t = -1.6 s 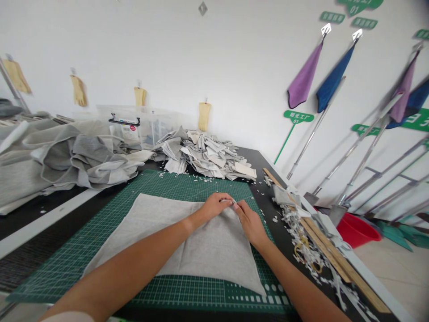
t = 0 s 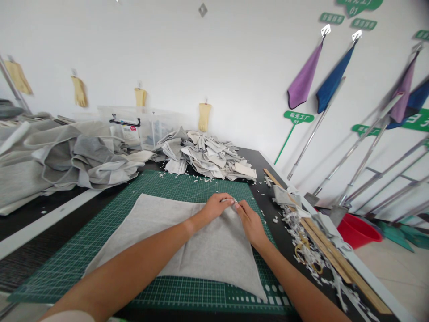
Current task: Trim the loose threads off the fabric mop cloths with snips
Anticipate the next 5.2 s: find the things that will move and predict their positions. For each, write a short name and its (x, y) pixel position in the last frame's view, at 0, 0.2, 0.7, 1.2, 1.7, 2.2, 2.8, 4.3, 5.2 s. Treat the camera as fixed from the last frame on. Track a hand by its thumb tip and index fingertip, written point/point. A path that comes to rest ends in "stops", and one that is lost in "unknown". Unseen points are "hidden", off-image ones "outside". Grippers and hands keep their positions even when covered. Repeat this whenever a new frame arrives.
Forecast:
light grey rectangular cloth: (184, 242) (184, 242) (184, 243) (184, 243) (185, 243) (185, 244) (187, 209) (216, 173) (235, 163)
blue-handled thread snips: hidden hidden hidden hidden hidden hidden (245, 209) (344, 129) (364, 129)
left hand: (233, 201)/(236, 202) (233, 199)/(235, 201) (233, 201)/(236, 202) (235, 202)/(237, 204) (235, 201)/(237, 203) (234, 198)/(237, 201) (214, 138)/(215, 141) (183, 150)/(189, 154) (163, 131)/(163, 131)
right hand: (238, 206)/(238, 212) (239, 205)/(238, 212) (239, 206)/(239, 213) (240, 205)/(240, 214) (239, 205)/(238, 213) (239, 202)/(242, 213) (233, 210)/(241, 219) (311, 134)/(318, 134) (330, 137)/(344, 141)

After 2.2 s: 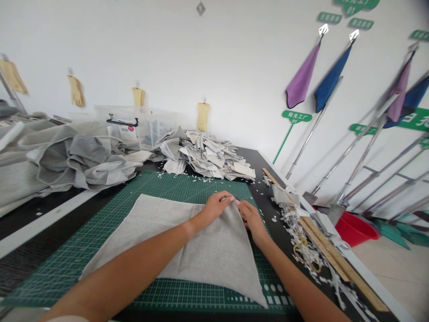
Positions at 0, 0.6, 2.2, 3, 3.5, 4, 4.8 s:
light grey rectangular cloth: (184, 244) (184, 209) (212, 172) (232, 162) (243, 179) (240, 175) (216, 199)
blue-handled thread snips: hidden (243, 209) (341, 128) (361, 128) (359, 131) (357, 134) (286, 145)
left hand: (233, 198)/(235, 201) (212, 138)/(213, 140) (180, 150)/(187, 154) (160, 130)/(160, 131) (159, 138)/(164, 142) (162, 140)/(164, 144) (199, 162)/(200, 166)
right hand: (238, 202)/(241, 213) (231, 210)/(240, 218) (309, 134)/(316, 133) (328, 136)/(342, 140) unknown

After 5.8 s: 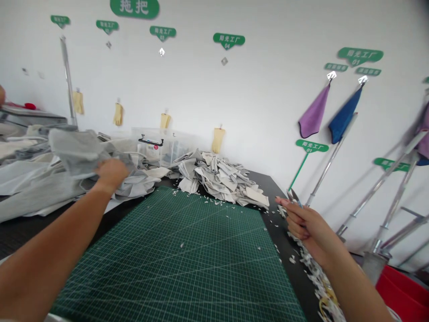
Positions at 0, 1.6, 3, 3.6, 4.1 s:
light grey rectangular cloth: (79, 152) (91, 166) stops
off-white cloth with uneven edges: (189, 177) (189, 177) (190, 166) (212, 189) (215, 209)
blue-handled thread snips: (294, 198) (231, 186) (236, 194) (250, 185) (242, 197)
left hand: (126, 165)/(118, 162) (156, 163)/(152, 159) (185, 151)/(187, 150) (210, 154)/(217, 153) (219, 178)/(228, 176)
right hand: (284, 201)/(279, 201) (226, 187)/(225, 191) (230, 194)/(230, 199) (241, 186)/(240, 182) (234, 199)/(240, 207)

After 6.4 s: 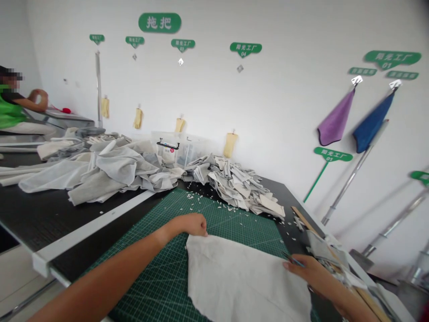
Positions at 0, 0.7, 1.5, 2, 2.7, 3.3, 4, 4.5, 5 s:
off-white cloth with uneven edges: (247, 282) (246, 273) (249, 280) (250, 286) (252, 285) (252, 282) (251, 283) (250, 278) (248, 278)
blue-handled thread snips: (277, 249) (254, 233) (227, 221) (225, 222) (229, 220) (231, 220) (229, 221) (224, 222) (228, 221)
left hand: (207, 237)/(203, 235) (207, 226)/(209, 223) (211, 226)/(215, 217) (215, 223)/(217, 222) (214, 225)/(217, 227) (212, 225)/(215, 226) (215, 220)/(213, 228) (214, 221)/(216, 221) (214, 223)/(216, 220)

